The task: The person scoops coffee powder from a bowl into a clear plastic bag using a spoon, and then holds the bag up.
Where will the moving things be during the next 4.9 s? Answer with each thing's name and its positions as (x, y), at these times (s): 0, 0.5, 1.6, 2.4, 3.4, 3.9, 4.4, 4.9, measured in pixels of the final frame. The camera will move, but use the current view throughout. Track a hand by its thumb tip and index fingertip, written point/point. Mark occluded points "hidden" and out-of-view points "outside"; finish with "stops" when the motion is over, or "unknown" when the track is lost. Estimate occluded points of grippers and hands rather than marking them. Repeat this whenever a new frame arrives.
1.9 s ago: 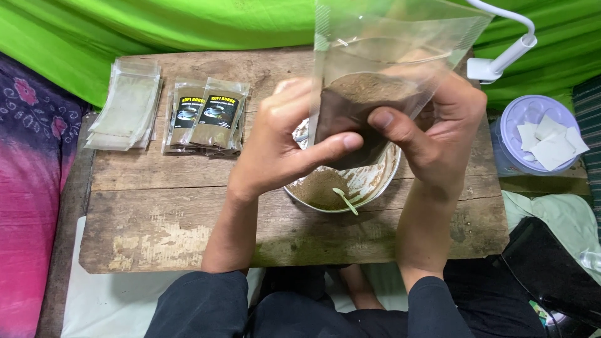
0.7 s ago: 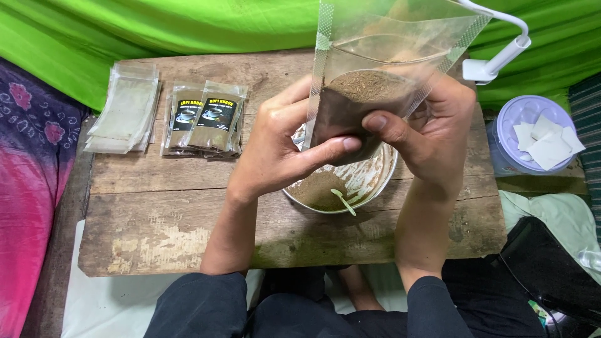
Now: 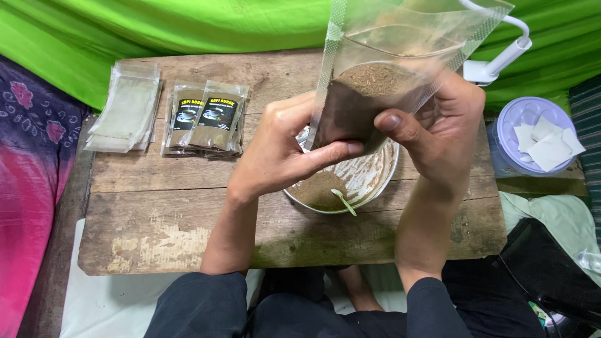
clear plastic bag of coffee powder: (377, 77) (369, 73) (355, 84) (344, 91) (337, 98) (353, 75) (354, 74) (367, 69)
left hand: (355, 154)/(350, 127) (352, 147)/(348, 117) (340, 123)/(332, 80) (325, 112)/(317, 87) (337, 123)/(327, 88) (345, 134)/(336, 74) (340, 136)/(335, 66) (342, 140)/(339, 100)
right hand: (384, 121)/(385, 73) (374, 122)/(380, 71) (360, 130)/(363, 77) (351, 139)/(352, 114) (347, 147)/(352, 128) (363, 131)/(359, 104) (369, 140)/(366, 86) (377, 131)/(376, 86)

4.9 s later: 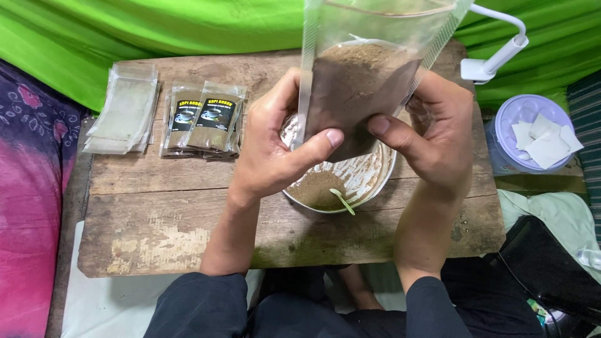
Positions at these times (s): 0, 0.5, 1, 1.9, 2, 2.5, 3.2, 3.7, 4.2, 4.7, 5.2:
clear plastic bag of coffee powder: (361, 68) (359, 72) (355, 57) (362, 53) (361, 53) (370, 44) (355, 50) (356, 50) (362, 63) (358, 77) (357, 91)
left hand: (337, 138)/(334, 98) (328, 149)/(334, 87) (332, 120)/(305, 108) (341, 115)/(318, 96) (342, 116)/(316, 103) (351, 142)/(336, 100) (346, 136)/(334, 87) (349, 130)/(335, 87) (355, 138)/(346, 99) (352, 123)/(334, 79) (351, 126)/(340, 90)
right hand: (372, 129)/(371, 84) (364, 147)/(368, 121) (347, 121)/(352, 96) (352, 122)/(360, 85) (353, 141)/(362, 94) (369, 128)/(379, 78) (378, 122)/(379, 55) (451, 113)/(435, 5) (370, 107)/(408, 24) (356, 113)/(365, 79) (362, 126)/(364, 91)

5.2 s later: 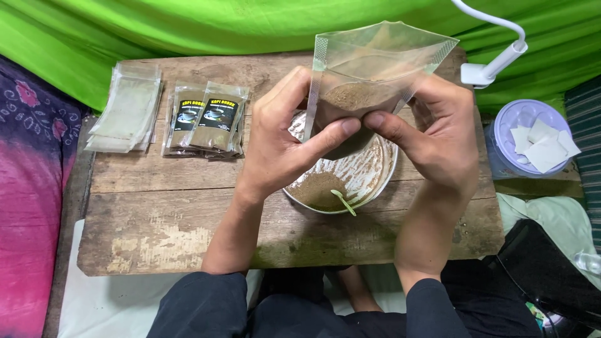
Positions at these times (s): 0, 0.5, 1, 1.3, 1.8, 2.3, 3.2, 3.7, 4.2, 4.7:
clear plastic bag of coffee powder: (362, 92) (358, 99) (349, 86) (325, 114) (289, 115) (257, 143) (272, 154) (276, 156) (277, 160) (274, 160)
white plastic spoon: (344, 201) (344, 201) (344, 201) (344, 201) (344, 201) (344, 201) (344, 189) (355, 184) (364, 175) (306, 144)
left hand: (356, 126)/(346, 91) (352, 131)/(347, 87) (345, 120)/(333, 84) (335, 143)/(345, 59) (294, 126)/(291, 40) (278, 155)/(251, 105) (288, 178)/(267, 125) (290, 179)/(270, 126) (295, 185)/(271, 131) (298, 184)/(269, 131)
right hand: (367, 127)/(369, 92) (369, 130)/(368, 101) (372, 119)/(371, 95) (350, 144)/(347, 119) (384, 132)/(380, 108) (365, 217)/(370, 188) (359, 203)/(359, 192) (374, 187)/(373, 185) (388, 169)/(388, 172) (359, 135)/(359, 141)

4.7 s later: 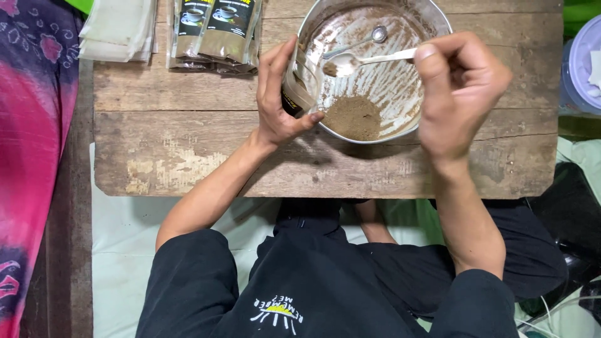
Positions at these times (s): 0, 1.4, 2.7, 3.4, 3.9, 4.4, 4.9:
white plastic spoon: (374, 59) (416, 80) (395, 79) (379, 78) (364, 44) (377, 46) (370, 91)
left hand: (326, 115)/(294, 42) (323, 118)/(296, 38) (316, 117)/(295, 39) (315, 118)/(293, 42) (315, 117)/(292, 44) (317, 118)/(292, 46) (320, 119)/(296, 46)
right hand: (421, 50)/(416, 59) (432, 71)/(426, 77) (409, 55)/(402, 60) (398, 58)/(394, 64) (401, 24)/(394, 34) (413, 37)/(410, 33) (385, 72)/(383, 76)

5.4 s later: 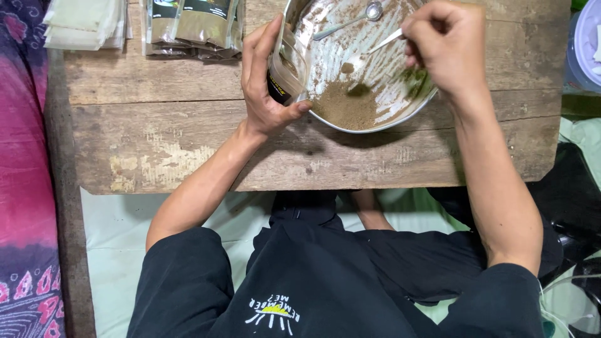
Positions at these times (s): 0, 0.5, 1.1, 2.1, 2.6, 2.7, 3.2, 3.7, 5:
white plastic spoon: (374, 50) (313, 48) (366, 65) (327, 35) (376, 55) (369, 66) (370, 65) (339, 27) (374, 56)
right hand: (409, 26)/(402, 31) (338, 49)/(335, 45) (385, 40)/(382, 46) (373, 19)/(361, 27) (411, 31)/(404, 33) (395, 45)/(390, 46) (394, 40)/(391, 54) (398, 4)/(385, 13) (403, 32)/(394, 39)

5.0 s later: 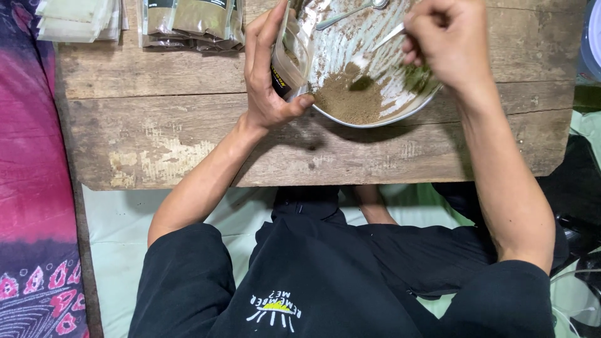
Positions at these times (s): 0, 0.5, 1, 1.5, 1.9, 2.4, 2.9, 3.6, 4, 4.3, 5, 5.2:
white plastic spoon: (380, 45) (340, 18) (385, 19) (360, 67) (381, 36) (330, 33) (360, 57) (378, 31) (328, 36) (375, 33) (375, 49) (381, 25)
left hand: (313, 101)/(283, 13) (318, 87)/(267, 13) (319, 98)/(274, 18) (318, 101)/(281, 16) (318, 101)/(279, 14) (321, 98)/(279, 15) (319, 99)/(282, 14) (321, 99)/(282, 15) (323, 98)/(281, 15) (323, 98)/(282, 14) (321, 102)/(282, 18) (322, 104)/(281, 19)
right hand: (412, 19)/(403, 26) outside/(377, 5) outside/(423, 10) (377, 45)/(374, 53) (420, 10)/(414, 16) (372, 37)/(366, 29) (380, 30)/(376, 35) (418, 4)/(416, 8) (361, 39)/(360, 29) (416, 3)/(412, 11) (404, 22)/(398, 29) outside/(422, 4)

